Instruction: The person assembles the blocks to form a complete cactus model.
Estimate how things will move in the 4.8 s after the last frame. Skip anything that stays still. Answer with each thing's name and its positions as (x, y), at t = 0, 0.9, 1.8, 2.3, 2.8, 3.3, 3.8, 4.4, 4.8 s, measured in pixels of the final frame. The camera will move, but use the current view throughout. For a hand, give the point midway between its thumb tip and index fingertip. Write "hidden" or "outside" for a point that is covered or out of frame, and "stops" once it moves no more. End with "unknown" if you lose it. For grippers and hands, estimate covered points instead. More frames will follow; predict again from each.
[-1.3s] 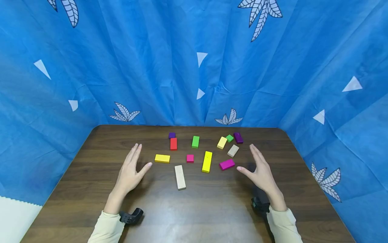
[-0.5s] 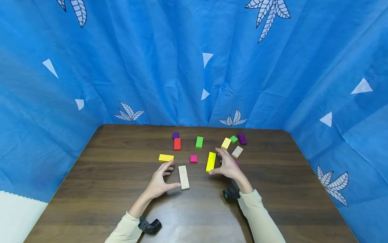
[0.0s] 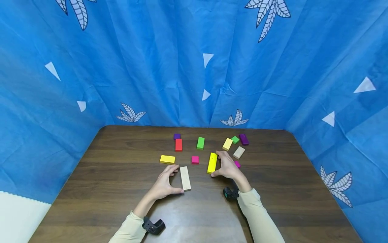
long natural wood block: (186, 178) (188, 182) (200, 211) stops
long yellow block: (212, 163) (213, 163) (202, 182) stops
left hand: (181, 180) (185, 185) (198, 213) (198, 214) (197, 214) (197, 215) (199, 202) stops
right hand: (214, 164) (215, 165) (202, 184) (201, 184) (200, 183) (200, 183) (203, 166) (197, 159) (196, 160)

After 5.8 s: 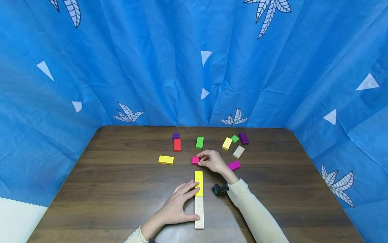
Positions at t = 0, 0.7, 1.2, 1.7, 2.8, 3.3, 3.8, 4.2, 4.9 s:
right hand: (197, 161) (201, 167) (200, 168) (200, 168) (199, 168) (199, 167) (221, 160) (240, 160) (238, 165)

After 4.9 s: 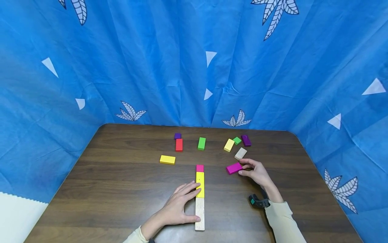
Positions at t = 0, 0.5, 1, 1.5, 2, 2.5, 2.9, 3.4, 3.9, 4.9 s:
magenta rectangular block: (234, 168) (234, 169) (233, 169) (227, 169) (217, 174) (213, 177) (213, 179) (212, 181) stops
right hand: (240, 167) (239, 168) (239, 170) (233, 171) (223, 177) (219, 180) (218, 181) (218, 184) (218, 185) (221, 183)

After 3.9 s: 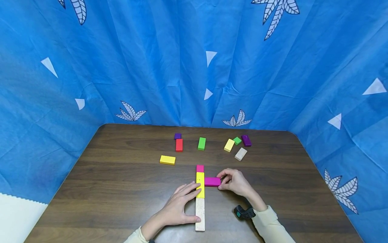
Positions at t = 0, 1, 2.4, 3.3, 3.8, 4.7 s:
short natural wood block: (241, 154) (241, 154) (241, 154) (241, 154) (241, 154) (223, 165)
right hand: (218, 185) (221, 183) (245, 155) (244, 156) (245, 155) (226, 168)

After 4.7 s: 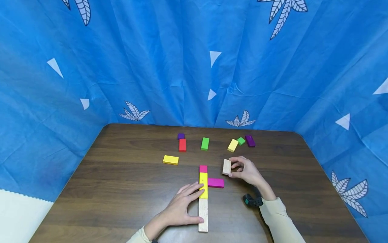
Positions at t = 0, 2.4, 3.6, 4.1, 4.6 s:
short natural wood block: (227, 167) (221, 172) stops
right hand: (229, 169) (223, 174) (254, 138) (252, 142) (252, 143)

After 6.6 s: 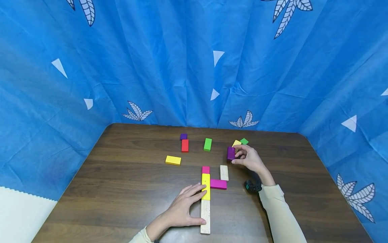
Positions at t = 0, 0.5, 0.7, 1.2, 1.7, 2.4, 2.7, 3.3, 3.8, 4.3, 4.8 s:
dark purple rectangular block: (231, 154) (228, 157) (227, 158) (227, 159) (226, 159) stops
right hand: (234, 155) (230, 159) (229, 159) (229, 161) (228, 160) (228, 159) (228, 160) (228, 160) (228, 162) (224, 172) (223, 175)

